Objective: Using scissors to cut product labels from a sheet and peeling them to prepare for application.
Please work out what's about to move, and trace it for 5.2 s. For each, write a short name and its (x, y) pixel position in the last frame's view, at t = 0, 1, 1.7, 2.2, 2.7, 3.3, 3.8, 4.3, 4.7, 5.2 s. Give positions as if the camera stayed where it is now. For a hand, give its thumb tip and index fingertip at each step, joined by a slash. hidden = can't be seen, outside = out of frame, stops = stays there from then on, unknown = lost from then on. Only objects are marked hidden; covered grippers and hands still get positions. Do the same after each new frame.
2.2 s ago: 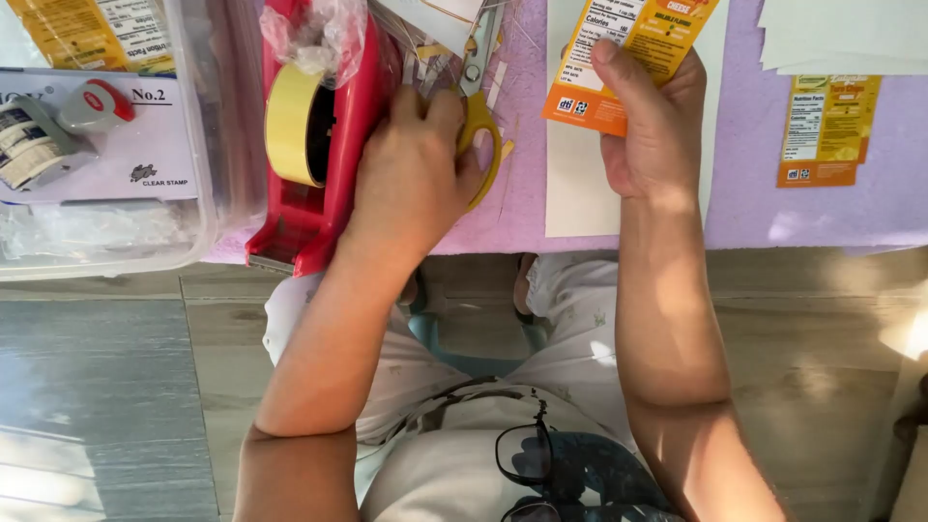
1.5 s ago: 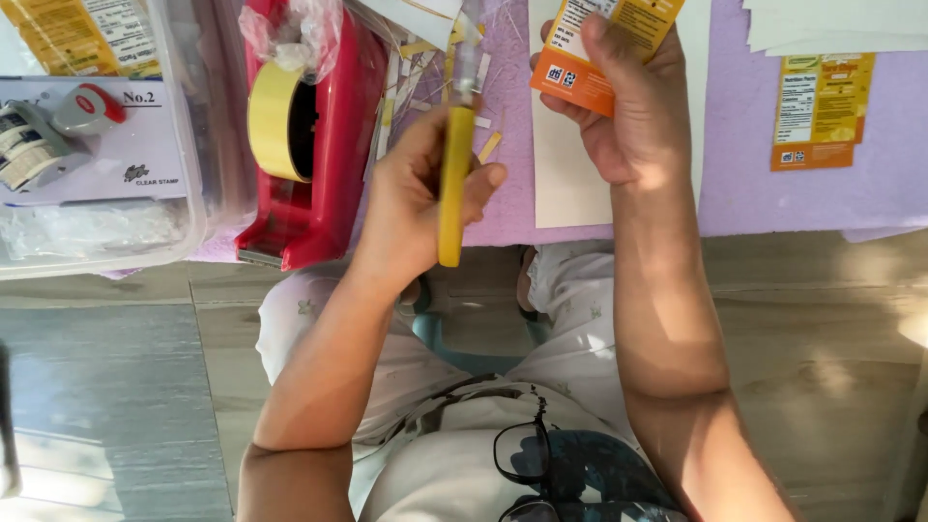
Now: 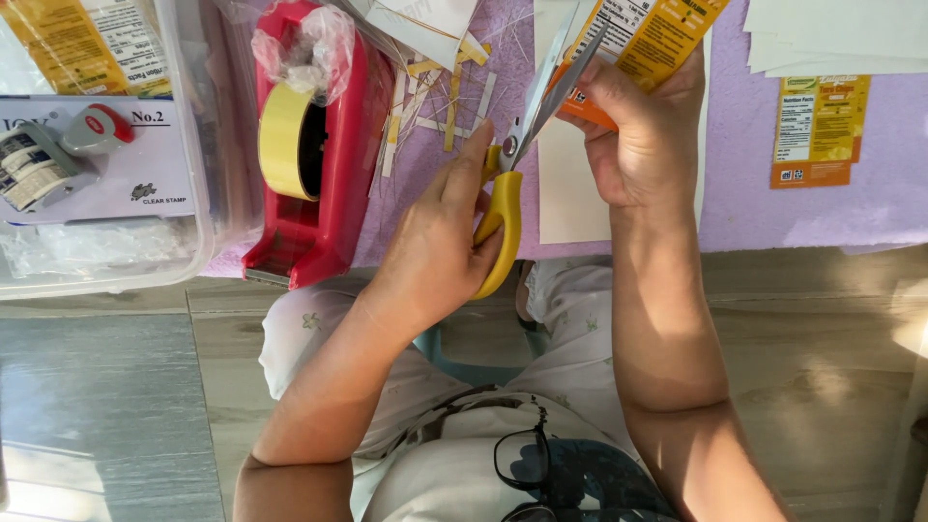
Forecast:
yellow-handled scissors: (510, 162) (508, 159) (501, 149) (502, 149) (493, 143) (490, 141) (485, 140) stops
yellow-orange taro chips label: (638, 41) (638, 37) (622, 44) (619, 44) (598, 48) (587, 52) (571, 57) (566, 57) (562, 62) (599, 49)
left hand: (495, 223)/(481, 126) (480, 227)/(488, 136) (476, 223)/(479, 127) (481, 221)/(484, 131) (480, 214)/(472, 122) (481, 212)/(468, 119) (481, 205)/(462, 114) (494, 200)/(463, 116) (497, 198)/(463, 110) (505, 203)/(498, 146)
right hand: (573, 61)/(611, 11) (575, 59)/(613, 13) (538, 85)/(592, 25) (537, 81)/(582, 29) (518, 98)/(556, 47) (497, 108)/(533, 60) (488, 111)/(516, 72) (488, 114)/(506, 84) (486, 121)/(508, 97) (639, 27)/(607, 15)

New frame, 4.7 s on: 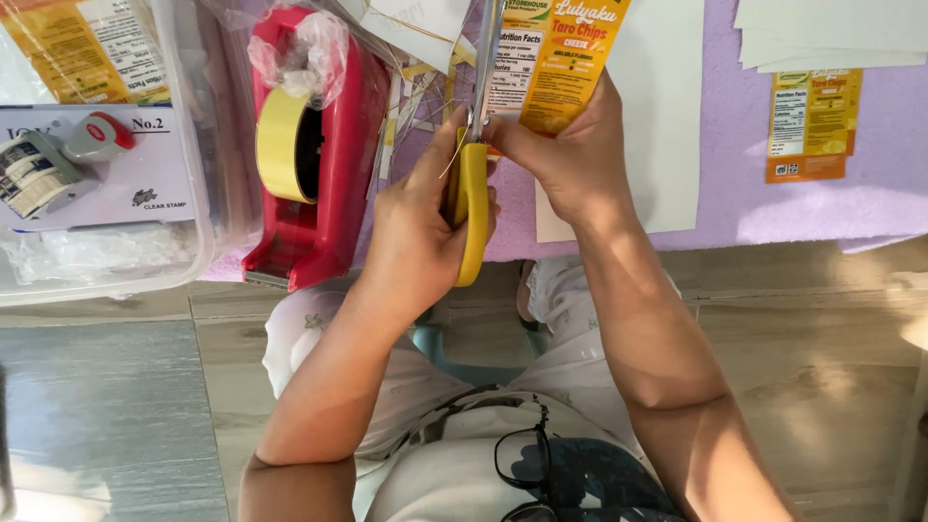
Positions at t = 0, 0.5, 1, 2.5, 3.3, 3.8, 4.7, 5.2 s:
yellow-handled scissors: (476, 136) (478, 135) (494, 144) (519, 150) (517, 147) (517, 145) (516, 145) (503, 133)
yellow-orange taro chips label: (551, 61) (588, 48) (618, 37) (663, 33) (658, 32) (656, 33) (654, 34) (629, 41)
left hand: (491, 197)/(455, 111) (499, 202)/(491, 146) (513, 209)/(511, 166) (514, 213)/(490, 120) (511, 213)/(487, 117) (511, 213)/(488, 115) (500, 219)/(496, 124) (499, 208)/(482, 111)
right hand: (478, 121)/(498, 96) (626, 26)/(596, 15) (682, 20)/(624, 16) (588, 54)/(564, 42) (583, 53)/(567, 29) (583, 55)/(570, 32) (581, 51)/(572, 27) (548, 69)/(539, 53)

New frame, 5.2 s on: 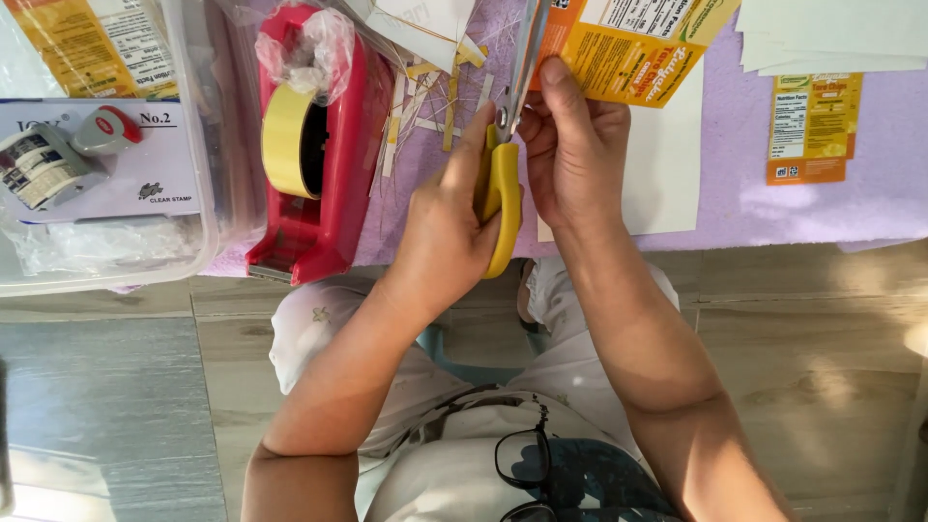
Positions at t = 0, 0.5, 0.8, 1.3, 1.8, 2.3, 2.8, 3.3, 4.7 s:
yellow-handled scissors: (505, 130) (503, 129) (496, 124) (454, 94) (451, 73) (470, 73) (507, 112) (512, 142) (506, 142)
yellow-orange taro chips label: (629, 39) (630, 40) (609, 43) (607, 51) (586, 70) (578, 128) (654, 51) (642, 24) (631, 28)
left hand: (499, 205)/(484, 108) (506, 193)/(485, 109) (502, 190)/(475, 99) (499, 153)/(453, 76) (494, 87)/(470, 45) (519, 78)/(495, 31) (533, 177)/(504, 93) (492, 209)/(493, 110) (500, 208)/(481, 108)
right hand: (549, 67)/(541, 51) (549, 66)/(539, 54) (532, 77)/(523, 63) (536, 87)/(534, 74) (652, 89)/(655, 64) (559, 189)/(556, 142) (599, 71)/(622, 38) (588, 37)/(614, 2) (582, 34)/(615, 3)

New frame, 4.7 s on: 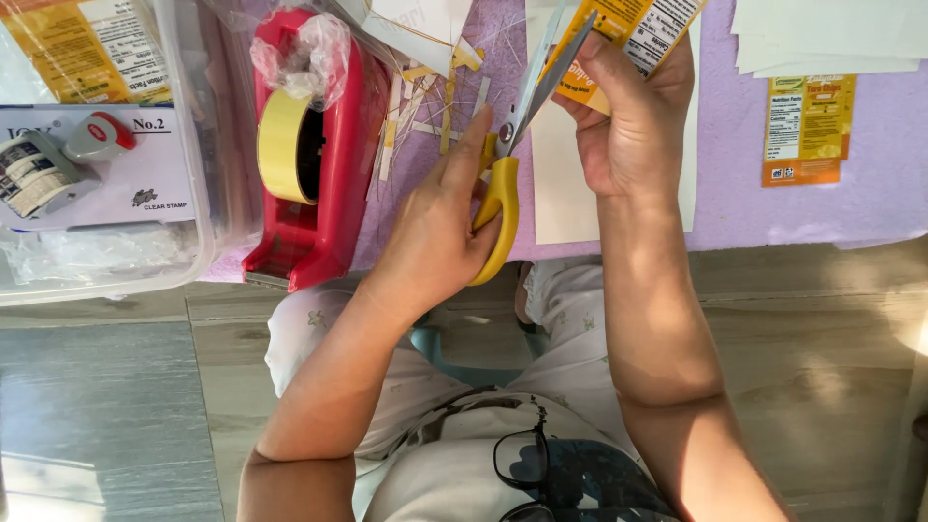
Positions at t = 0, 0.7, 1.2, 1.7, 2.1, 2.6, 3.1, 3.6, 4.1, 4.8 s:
yellow-orange taro chips label: (631, 32) (631, 33) (629, 32) (628, 31) (612, 36) (607, 37) (613, 34) (611, 34) (609, 34) (589, 42)
left hand: (500, 211)/(480, 112) (492, 214)/(485, 112) (484, 214)/(481, 113) (483, 217)/(485, 118) (479, 211)/(481, 108) (483, 209)/(487, 112) (484, 209)/(475, 106) (483, 211)/(480, 108) (485, 208)/(489, 112) (504, 199)/(483, 105)
right hand: (582, 38)/(614, 7) (579, 41)/(614, 6) (581, 41)/(620, 4) (578, 41)/outside (551, 63)/(586, 26) (544, 67)/(581, 26) (547, 69)/(580, 27) (543, 68)/(578, 27) (544, 66)/(579, 23) (524, 82)/(557, 40)

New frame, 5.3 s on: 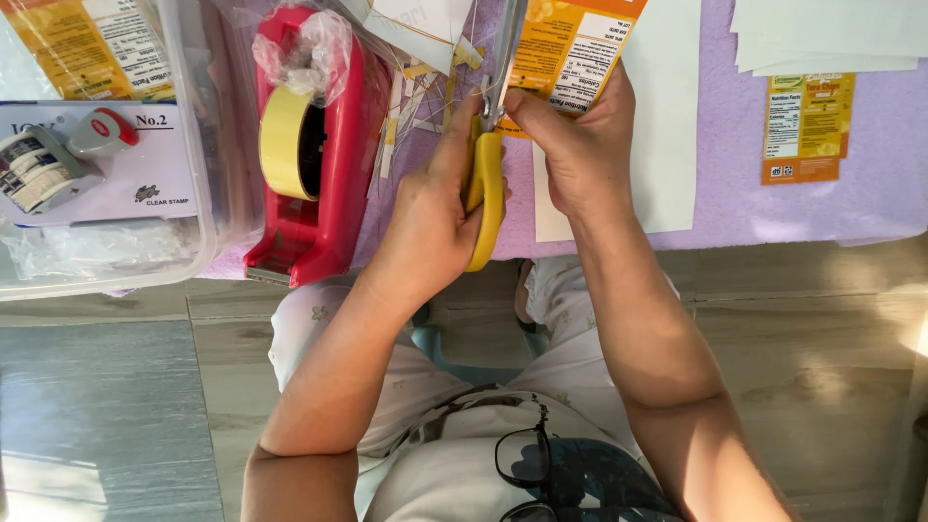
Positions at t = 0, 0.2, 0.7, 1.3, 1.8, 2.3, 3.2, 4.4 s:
yellow-handled scissors: (490, 123) (491, 124) (488, 119) (433, 86) (459, 44) (443, 104) stops
yellow-orange taro chips label: (571, 46) (572, 47) (562, 51) (560, 61) (625, 83) (663, 137) stops
left hand: (497, 191)/(469, 97) (506, 194)/(476, 100) (503, 190)/(471, 96) (450, 149)/(410, 75) (494, 105)/(494, 53) (605, 90)/(618, 90) (621, 96)/(627, 105) (599, 97)/(614, 103)
right hand: (507, 96)/(531, 57) (504, 97)/(533, 55) (500, 107)/(523, 67) (533, 105)/(572, 32) (683, 67)/(663, 49) (642, 90)/(665, 70) (625, 89)/(645, 85) (624, 88)/(638, 88)

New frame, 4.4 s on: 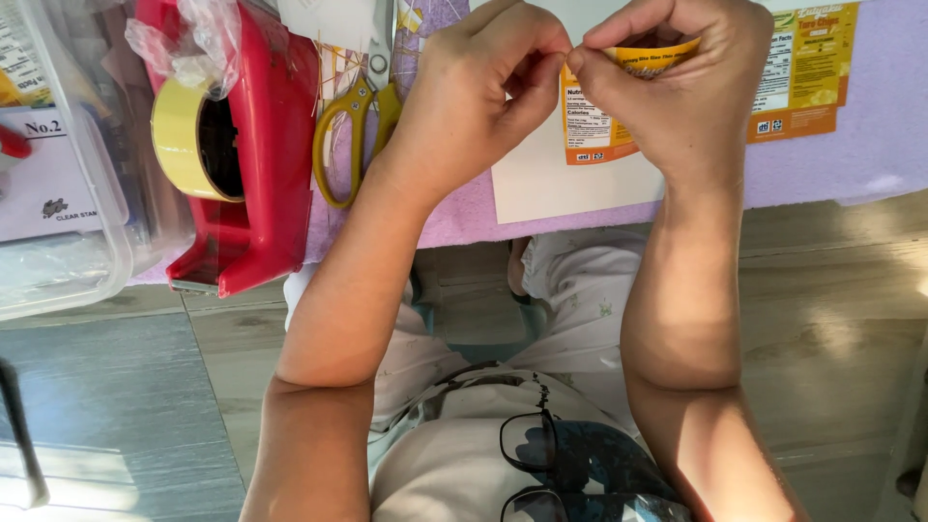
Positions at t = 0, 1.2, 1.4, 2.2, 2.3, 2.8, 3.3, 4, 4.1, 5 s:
yellow-orange taro chips label: (612, 99) (614, 107) (616, 110) (571, 14) (575, 4) (539, 12) outside outside (546, 1) outside
left hand: (536, 59)/(550, 67) (547, 59)/(553, 85) (559, 63)/(563, 87) (546, 46)/(545, 57) (561, 58)/(561, 62) (511, 15)/(517, 31) (540, 40)/(542, 52) (550, 15)/(507, 22) outside/(509, 10) outside

